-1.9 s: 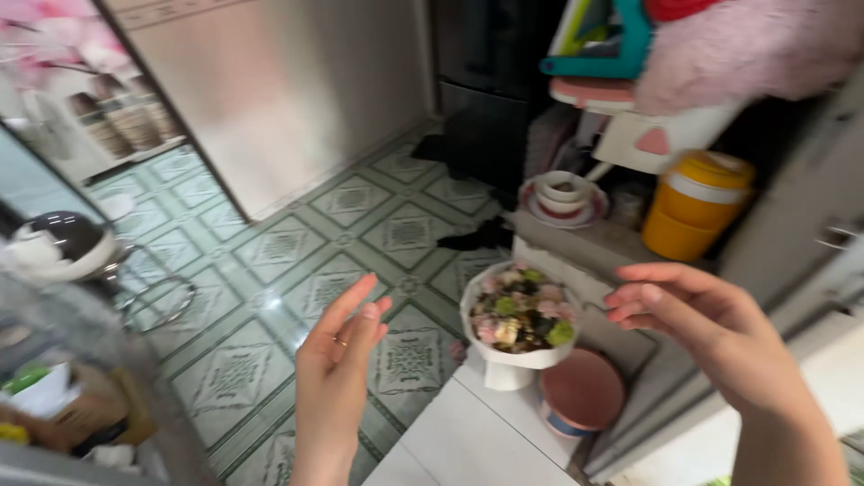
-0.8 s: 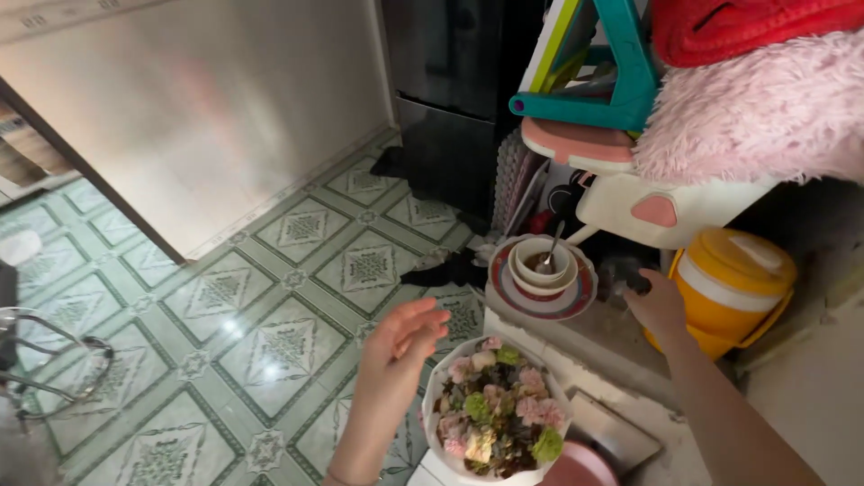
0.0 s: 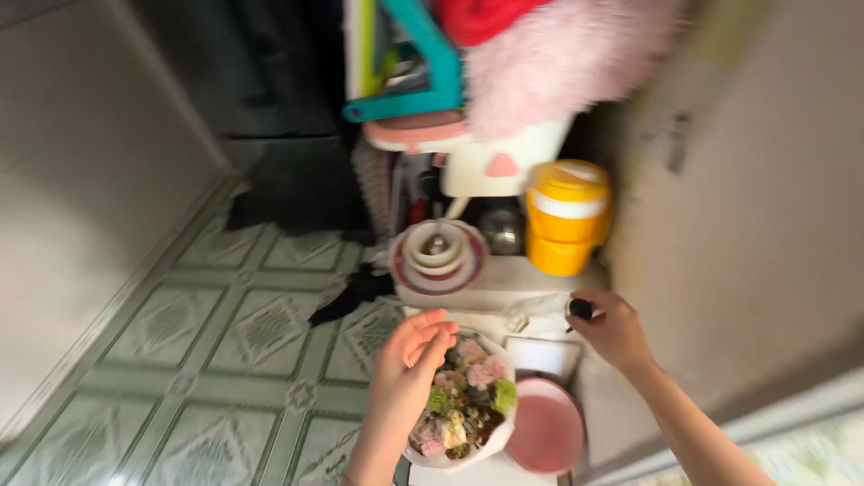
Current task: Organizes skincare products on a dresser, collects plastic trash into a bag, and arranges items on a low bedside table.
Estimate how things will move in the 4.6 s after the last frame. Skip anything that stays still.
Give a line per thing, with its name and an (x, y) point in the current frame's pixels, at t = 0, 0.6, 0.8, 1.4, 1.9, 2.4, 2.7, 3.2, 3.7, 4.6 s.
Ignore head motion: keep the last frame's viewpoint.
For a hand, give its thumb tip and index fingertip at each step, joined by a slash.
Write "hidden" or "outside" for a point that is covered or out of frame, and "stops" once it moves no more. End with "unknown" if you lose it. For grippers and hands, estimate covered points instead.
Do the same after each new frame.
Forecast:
clear plastic bottle with black cap: (543, 315) outside outside (794, 409) (745, 366) (745, 366) (745, 366) hidden hidden hidden
left hand: (443, 332)/(443, 316) outside outside (746, 463)/(725, 447) (744, 457)/(720, 426) (816, 451)/(799, 425) outside outside outside outside
right hand: (571, 318)/(576, 296) outside outside (782, 431)/(791, 429) (723, 399)/(744, 389) outside/(863, 446) outside outside outside (133, 393)/(141, 397)

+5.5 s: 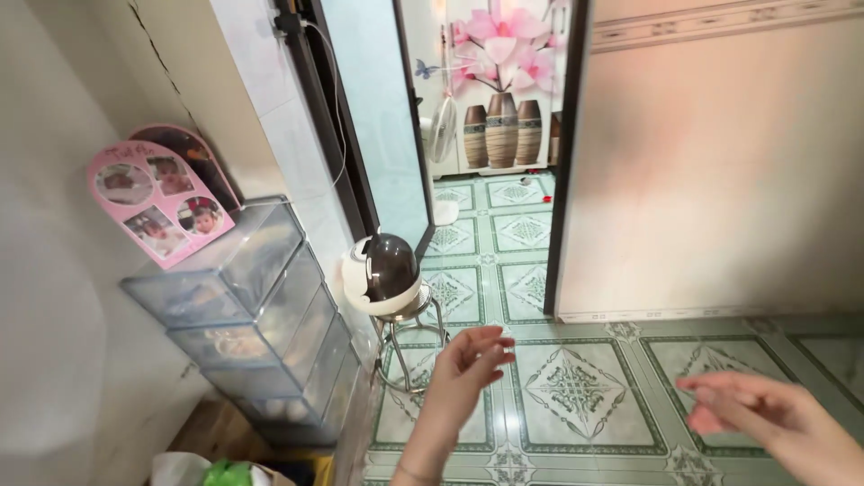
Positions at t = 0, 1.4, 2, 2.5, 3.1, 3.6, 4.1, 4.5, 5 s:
left hand: (493, 344)/(498, 331) (455, 128)/(457, 127) (468, 100)/(470, 100) (513, 85)/(516, 85) (549, 79)/(551, 79) (586, 64)/(588, 64) (618, 56)/(620, 57) (630, 52)/(632, 52) (640, 53)/(642, 54)
right hand: (704, 398)/(685, 386) (525, 126)/(525, 130) (530, 96)/(529, 99) (576, 107)/(577, 110) (611, 74)/(610, 77) (643, 67)/(644, 70) (668, 73)/(668, 78) (685, 55)/(684, 58) (686, 48)/(684, 52)

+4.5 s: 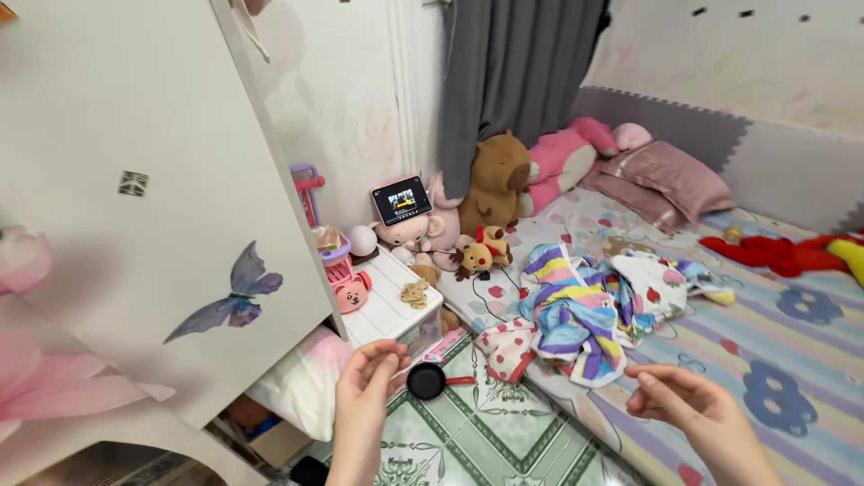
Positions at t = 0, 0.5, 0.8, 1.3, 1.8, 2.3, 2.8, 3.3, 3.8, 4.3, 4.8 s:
beige dotted cloth: (414, 293) (414, 293) (414, 293) (414, 293) (414, 293) (414, 293) (414, 293) (414, 293) (382, 288) (366, 323) (366, 323)
left hand: (395, 358)/(400, 347) (403, 263)/(406, 258) (402, 195)/(405, 193) (382, 176)/(383, 175) (372, 195)/(369, 195) (362, 217)/(360, 216) (369, 274)/(368, 272) (366, 288)/(363, 286) (381, 275)/(376, 274) (368, 283)/(365, 282) (360, 275)/(356, 272)
right hand: (652, 379)/(636, 371) (555, 250)/(544, 252) (539, 200)/(533, 203) (489, 165)/(483, 171) (420, 175)/(416, 182) (392, 207)/(389, 214) (383, 257)/(377, 259) (392, 282)/(383, 280) (376, 292)/(366, 288) (357, 255)/(355, 254) (360, 246)/(358, 244)

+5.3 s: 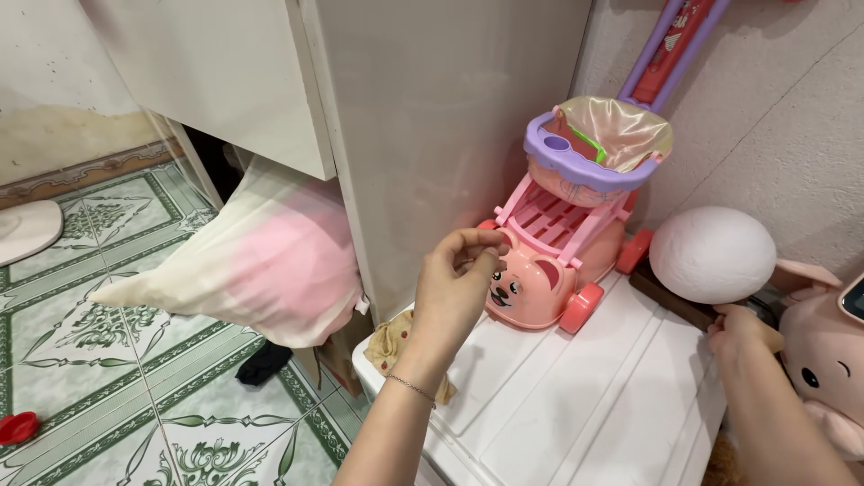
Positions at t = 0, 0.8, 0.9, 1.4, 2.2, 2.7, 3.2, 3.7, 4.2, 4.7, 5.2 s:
white globe lamp with wooden base and black cord: (710, 261) (681, 301) (676, 317) (606, 426) (581, 474) outside outside stops
left hand: (490, 249)/(498, 240) (568, 288)/(575, 275) (571, 307)/(578, 295) (539, 433)/(525, 382) (585, 462)/(536, 368) outside/(647, 439) outside outside outside (483, 455)/outside (479, 390)/(469, 382)
right hand: (716, 303)/(729, 308) (730, 336)/(730, 347) (731, 354)/(725, 365) (661, 452)/(649, 462) outside/(752, 456) outside/(707, 455) outside/(772, 466) outside (754, 445)/(728, 414) (548, 360)/(544, 352) (664, 385)/(668, 377)

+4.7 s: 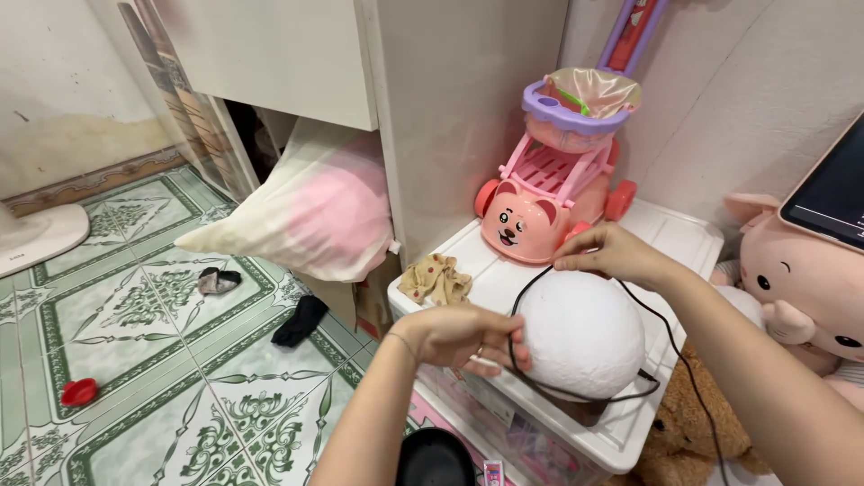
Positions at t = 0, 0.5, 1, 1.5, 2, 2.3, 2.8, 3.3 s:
left hand: (519, 315)/(514, 337) (507, 300)/(497, 299) (803, 470)/(805, 362) (599, 355)/(580, 383) (489, 297)/(492, 305) (501, 282)/(496, 270) (733, 480)/(734, 450) (528, 312)/(506, 339)
right hand: (559, 265)/(555, 263) (647, 289)/(650, 284) (795, 444)/(788, 435) (733, 353)/(725, 350) (604, 273)/(601, 273) (705, 318)/(706, 313) (754, 480)/(732, 464) (716, 405)/(703, 411)

